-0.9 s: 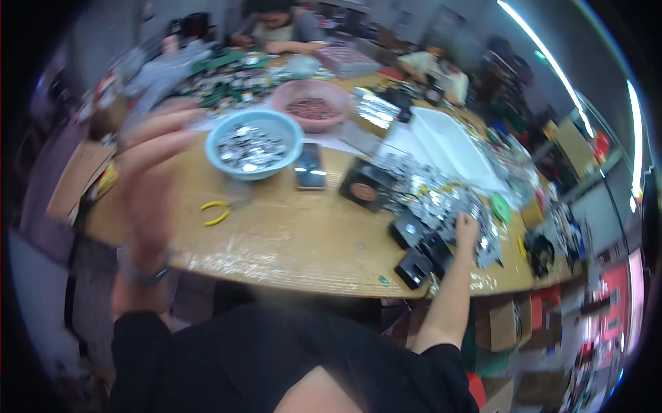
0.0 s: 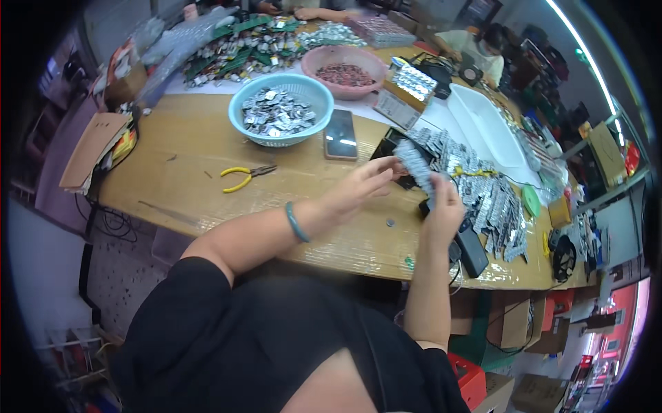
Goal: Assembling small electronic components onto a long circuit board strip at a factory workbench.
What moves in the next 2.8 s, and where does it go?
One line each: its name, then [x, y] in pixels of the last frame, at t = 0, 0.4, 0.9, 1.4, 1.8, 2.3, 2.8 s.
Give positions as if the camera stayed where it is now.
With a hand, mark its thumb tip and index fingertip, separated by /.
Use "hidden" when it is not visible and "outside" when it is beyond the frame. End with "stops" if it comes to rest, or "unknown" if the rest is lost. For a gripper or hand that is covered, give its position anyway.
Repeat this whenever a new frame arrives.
long silver-gray circuit board strip: [416, 167] [348, 166] [347, 153] [365, 182] [364, 170] [360, 171] [360, 176]
left hand: [383, 173]/[392, 163] [353, 143]/[368, 153] [332, 126]/[352, 125] [360, 175]/[379, 154] [365, 173]/[368, 170] [360, 173]/[368, 165] [357, 179]/[365, 172]
right hand: [454, 181]/[446, 180] [407, 153]/[397, 163] [378, 173]/[364, 173] [376, 183]/[377, 186] [393, 172]/[386, 178] [386, 179]/[385, 183] [379, 181]/[378, 184]

